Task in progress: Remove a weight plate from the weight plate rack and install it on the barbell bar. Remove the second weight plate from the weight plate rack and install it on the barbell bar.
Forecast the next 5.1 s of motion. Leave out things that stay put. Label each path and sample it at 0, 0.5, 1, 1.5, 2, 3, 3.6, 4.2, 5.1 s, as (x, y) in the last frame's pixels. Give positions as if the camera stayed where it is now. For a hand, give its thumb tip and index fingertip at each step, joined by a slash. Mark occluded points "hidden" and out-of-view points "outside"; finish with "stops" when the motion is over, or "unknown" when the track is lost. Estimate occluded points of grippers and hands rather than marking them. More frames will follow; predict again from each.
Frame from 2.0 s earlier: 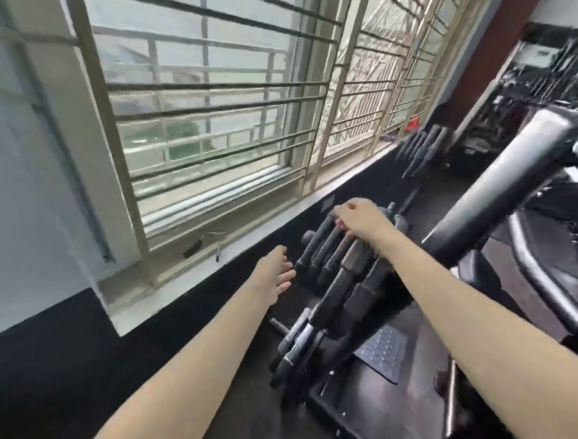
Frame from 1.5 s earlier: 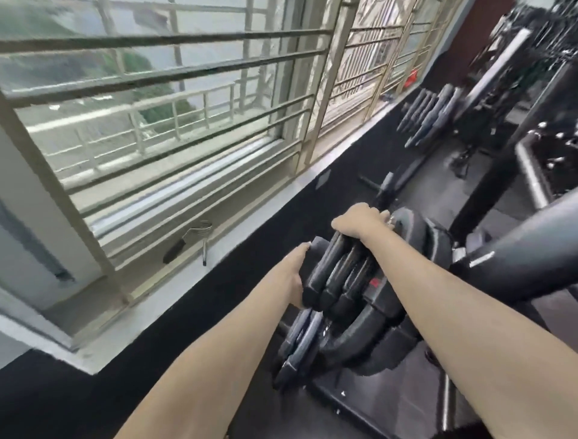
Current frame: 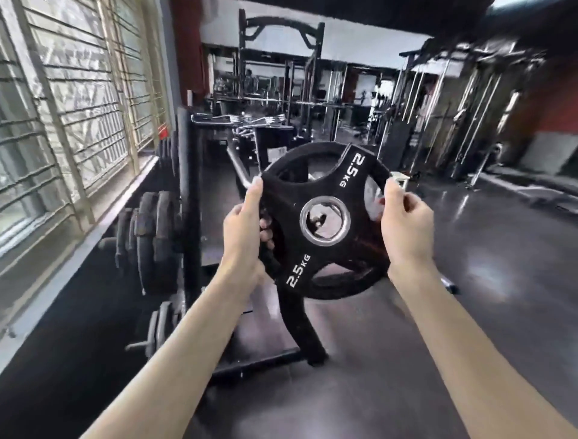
black 2.5 kg weight plate: (325, 221) (448, 287) (445, 297) (447, 297) (414, 268) (383, 239) (333, 196) stops
left hand: (262, 178)/(262, 209) (416, 223)/(396, 251) (454, 238)/(422, 254) (486, 258)/(437, 257) (434, 228)/(403, 235) (385, 193)/(371, 217) (329, 158)/(324, 177) (297, 172)/(303, 176) (88, 232)/(104, 235)
right hand: (394, 179)/(383, 213) (525, 263)/(495, 288) (513, 276)/(463, 303) (524, 266)/(448, 284) (465, 231)/(432, 261) (398, 197)/(394, 216) (343, 163)/(343, 177) (333, 162)/(329, 163) (105, 203)/(112, 204)

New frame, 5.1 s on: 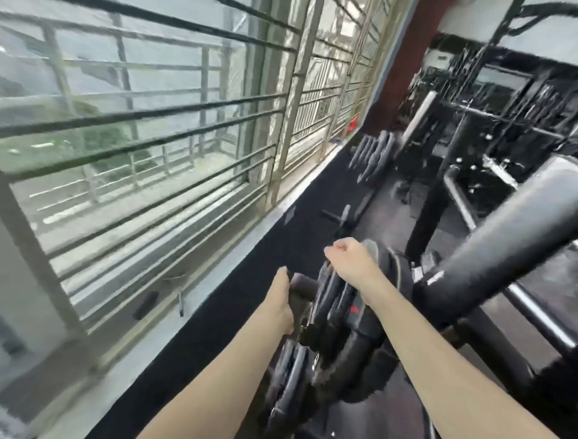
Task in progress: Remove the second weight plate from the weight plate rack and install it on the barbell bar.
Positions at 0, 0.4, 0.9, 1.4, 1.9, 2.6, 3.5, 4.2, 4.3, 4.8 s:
black 2.5 kg weight plate: (317, 305) (319, 310) (268, 283) (295, 193) outside hidden hidden outside outside outside
left hand: (291, 271)/(308, 291) (303, 266)/(306, 307) (289, 291)/(288, 306) (295, 186)/(261, 183) outside unknown
right hand: (328, 249)/(330, 247) (321, 259)/(333, 253) (273, 251)/(266, 230) (329, 160)/(333, 159) unknown

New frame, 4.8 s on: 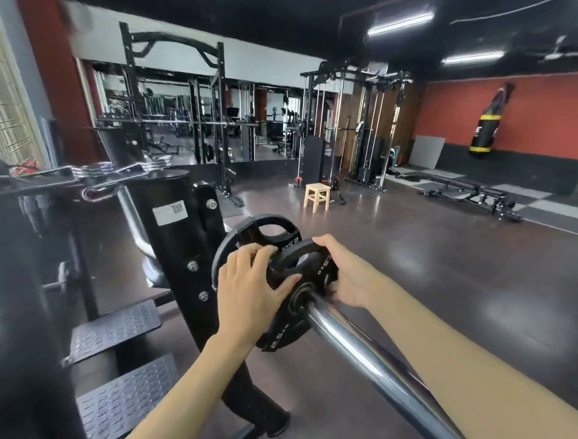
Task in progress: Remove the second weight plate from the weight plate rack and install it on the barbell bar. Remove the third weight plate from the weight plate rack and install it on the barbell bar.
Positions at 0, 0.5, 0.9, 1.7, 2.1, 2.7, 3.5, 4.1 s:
black 2.5 kg weight plate: (297, 294) (268, 270) (269, 270) (266, 260) stops
left hand: (297, 274)/(272, 249) (278, 232)/(253, 217) (271, 232)/(250, 217) (148, 293)/(163, 296) outside outside outside outside
right hand: (309, 242)/(308, 255) (288, 222)/(275, 238) (291, 222)/(277, 241) (208, 261)/(200, 264) outside outside outside outside

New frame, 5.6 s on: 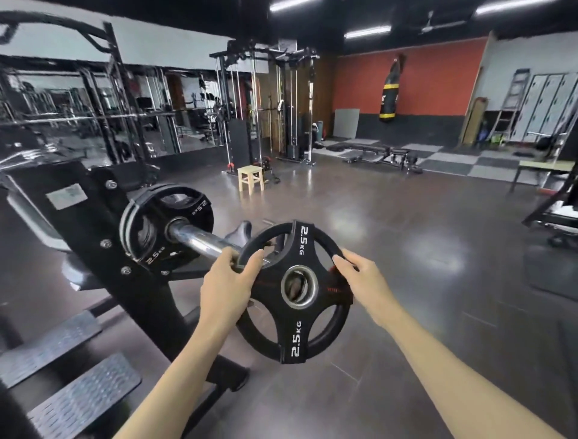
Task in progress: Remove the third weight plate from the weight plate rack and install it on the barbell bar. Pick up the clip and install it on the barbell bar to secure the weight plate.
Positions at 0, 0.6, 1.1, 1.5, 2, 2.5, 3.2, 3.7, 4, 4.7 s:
black 2.5 kg weight plate: (298, 288) (296, 290) (245, 265) (204, 244) (186, 235) (185, 233) (175, 234) stops
metal spring clip: (32, 154) (32, 154) (32, 154) (32, 154) (32, 154) (32, 154) (19, 163) (59, 144) (94, 124) (201, 169)
left hand: (261, 249)/(251, 267) (289, 257)/(272, 267) (228, 237)/(215, 247) (194, 223)/(164, 199) (181, 201)/(151, 179) (173, 199)/(152, 185) outside (34, 140)/(21, 121) (94, 147)/(61, 96) (211, 145)/(202, 142)
right hand: (335, 255)/(324, 247) (329, 266)/(316, 267) (259, 208)/(253, 233) (212, 196)/(210, 214) (196, 195)/(193, 205) (193, 188)/(199, 210) (16, 138)/(22, 133) (68, 140)/(72, 143) (89, 125)/(94, 120) (207, 227)/(224, 169)

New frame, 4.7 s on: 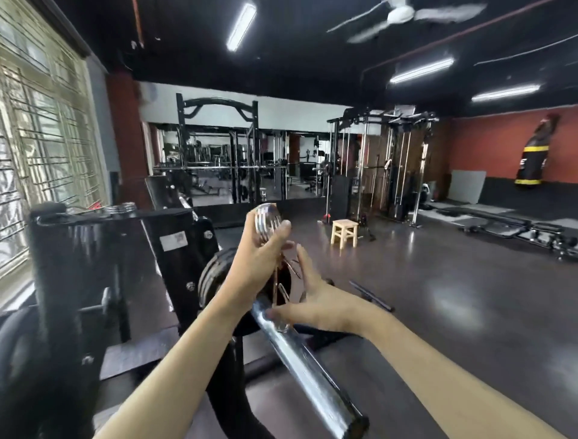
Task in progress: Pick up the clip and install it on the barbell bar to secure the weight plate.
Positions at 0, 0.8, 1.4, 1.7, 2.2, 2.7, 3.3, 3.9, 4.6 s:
metal spring clip: (275, 244) (334, 370) (378, 429) (377, 426) (365, 410) (359, 392) (370, 393) (308, 328) (281, 297)
left hand: (287, 224)/(281, 218) (299, 339)/(317, 345) (344, 404)/outside (347, 399)/outside (310, 382)/(338, 412) (327, 364)/(339, 406) (349, 378)/(346, 427) (301, 314)/(285, 349) (268, 283)/(264, 305)
right hand: (262, 316)/(300, 246) (379, 430)/(383, 362) outside/(420, 399) (422, 402)/(416, 390) (409, 369)/(399, 369) (378, 320)/(372, 347) (376, 355)/(396, 399) (322, 311)/(328, 325) (299, 287)/(296, 295)

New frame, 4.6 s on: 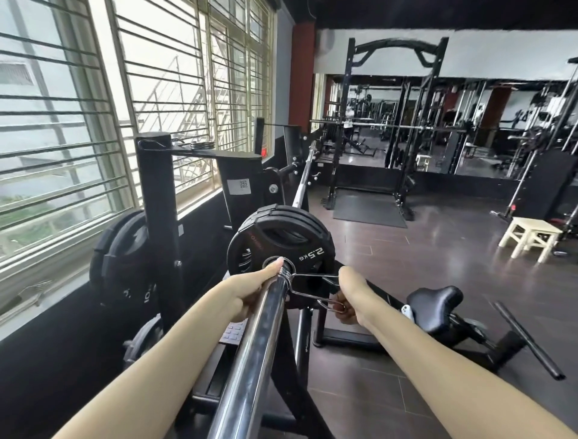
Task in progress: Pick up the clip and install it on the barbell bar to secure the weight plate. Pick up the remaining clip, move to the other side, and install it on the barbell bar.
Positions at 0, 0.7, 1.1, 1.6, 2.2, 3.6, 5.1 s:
metal spring clip: (181, 146) (181, 146) (181, 146) (181, 146) (181, 146) (382, 163) outside
left hand: (289, 262)/(287, 285) (293, 257)/(290, 285) (273, 235)/(263, 279) (287, 210)/(264, 203) (276, 207)/(264, 210) (409, 118)/(406, 138) outside
right hand: (341, 283)/(334, 291) (340, 275)/(331, 286) (341, 239)/(342, 247) (296, 228)/(305, 216) (291, 225)/(300, 209) (388, 175)/(397, 159) outside

